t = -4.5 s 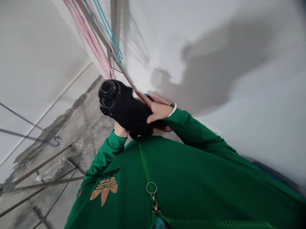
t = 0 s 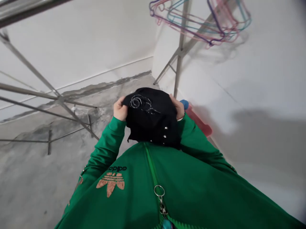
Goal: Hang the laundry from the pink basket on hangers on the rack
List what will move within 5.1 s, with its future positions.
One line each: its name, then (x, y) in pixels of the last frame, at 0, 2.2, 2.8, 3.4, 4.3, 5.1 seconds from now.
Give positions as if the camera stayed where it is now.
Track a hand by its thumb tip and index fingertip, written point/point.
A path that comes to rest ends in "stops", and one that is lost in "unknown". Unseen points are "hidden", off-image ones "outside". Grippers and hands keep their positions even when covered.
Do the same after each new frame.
black cardigan with sparkly decoration: (151, 116) (135, 125) (130, 113) (134, 114) stops
purple hanger: (194, 24) (157, 91) (138, 105) (135, 109) (137, 104) (144, 96)
left hand: (131, 100)/(133, 101) (120, 113)/(121, 113) (124, 99)/(126, 98) (100, 114)/(102, 109) (114, 106)/(116, 102) (119, 101)/(119, 96)
right hand: (162, 94)/(154, 98) (158, 86)/(155, 92) (135, 107)/(136, 110) (140, 100)/(143, 102) (140, 99)/(142, 102) (153, 92)/(148, 90)

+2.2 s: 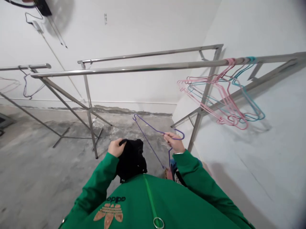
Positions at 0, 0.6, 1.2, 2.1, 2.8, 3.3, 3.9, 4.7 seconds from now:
black cardigan with sparkly decoration: (131, 159) (131, 146) (135, 148) (137, 146) (136, 147) (135, 143) (132, 143) (137, 146)
purple hanger: (158, 140) (137, 145) (132, 147) (137, 143) (146, 139) (137, 129) (135, 129) (135, 133)
left hand: (124, 141)/(125, 142) (132, 132)/(134, 132) (109, 134)/(113, 131) (122, 134)/(126, 131) (125, 133)/(128, 129) (116, 128)/(115, 123) (113, 127)/(115, 122) (106, 135)/(110, 128)
right hand: (164, 135)/(161, 138) (137, 144)/(137, 146) (143, 140)/(145, 143) (144, 139)/(146, 142) (160, 137)/(157, 133) (164, 135)/(161, 130) (156, 154)/(154, 150) (155, 134)/(154, 135)

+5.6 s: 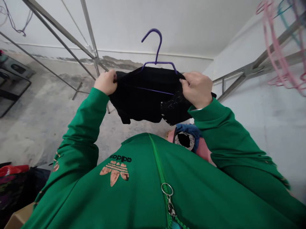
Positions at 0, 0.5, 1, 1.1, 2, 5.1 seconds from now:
black cardigan with sparkly decoration: (146, 97) (155, 95) (149, 97) (150, 98) hidden (74, 53)
left hand: (117, 86)/(119, 81) (120, 86)/(117, 72) (120, 77)/(120, 76) (119, 77)/(119, 77) (83, 89)/(84, 86) (156, 138)/(154, 139)
right hand: (180, 80)/(176, 80) (184, 82)/(180, 80) (182, 88)/(180, 83) (186, 91)/(183, 89) unknown

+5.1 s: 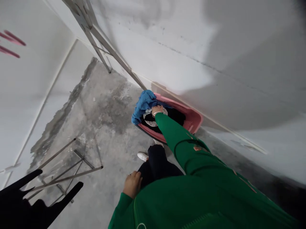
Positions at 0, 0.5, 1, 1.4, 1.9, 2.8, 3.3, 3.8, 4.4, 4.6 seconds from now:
black dress with white lace collar: (160, 118) (174, 132) hidden outside outside outside outside outside outside outside
left hand: (138, 178)/(140, 175) (144, 161)/(143, 152) outside unknown
right hand: (151, 111)/(150, 109) (178, 103)/(170, 103) unknown

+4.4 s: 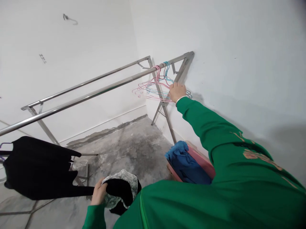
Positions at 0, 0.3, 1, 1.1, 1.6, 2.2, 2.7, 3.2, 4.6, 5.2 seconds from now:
black dress with white lace collar: (120, 191) (121, 187) (124, 186) (120, 183) (108, 174) (114, 170) (122, 171) (117, 181) (123, 172) (123, 175)
pink hanger: (155, 90) (154, 90) (150, 90) (151, 100) (135, 164) (128, 159) (122, 154) (120, 164) (112, 169) (117, 164)
left hand: (106, 181)/(106, 180) (106, 183)/(107, 180) (107, 175)/(108, 173) (100, 170)/(100, 167) (91, 162)/(90, 159) (120, 162)/(121, 160) (106, 162)/(108, 160) (102, 172)/(103, 170) (105, 171)/(106, 170) (99, 181)/(101, 167)
right hand: (171, 92)/(171, 88) (171, 91)/(170, 91) (162, 93)/(161, 96) (160, 109)/(160, 111) (138, 161)/(135, 162) (122, 162)/(126, 165) (133, 162)/(133, 162) (131, 163)/(125, 162) (144, 157)/(139, 150) (135, 154)/(133, 155)

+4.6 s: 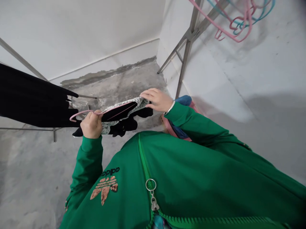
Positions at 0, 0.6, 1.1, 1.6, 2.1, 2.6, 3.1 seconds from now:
black dress with white lace collar: (120, 116) (119, 119) (121, 117) (116, 106) (113, 112) (92, 127) (37, 114)
pink hanger: (108, 113) (111, 110) (107, 106) (104, 91) (99, 97) (3, 92) outside
left hand: (100, 114)/(101, 113) (96, 122)/(95, 110) (97, 121)/(93, 111) (85, 106)/(87, 103) (74, 107)/(79, 103) (91, 142)/(93, 137) (97, 160)/(100, 155)
right hand: (144, 105)/(140, 97) (134, 101)/(132, 101) (138, 92)/(134, 93) (140, 80)/(137, 80) (146, 99)/(146, 102) (83, 91)/(87, 90) (19, 88)/(25, 92)

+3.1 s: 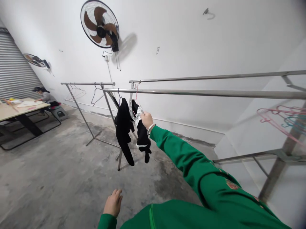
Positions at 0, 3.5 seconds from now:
black dress with white lace collar: (141, 130) (142, 124)
left hand: (118, 195)/(122, 192) (173, 153)/(176, 141)

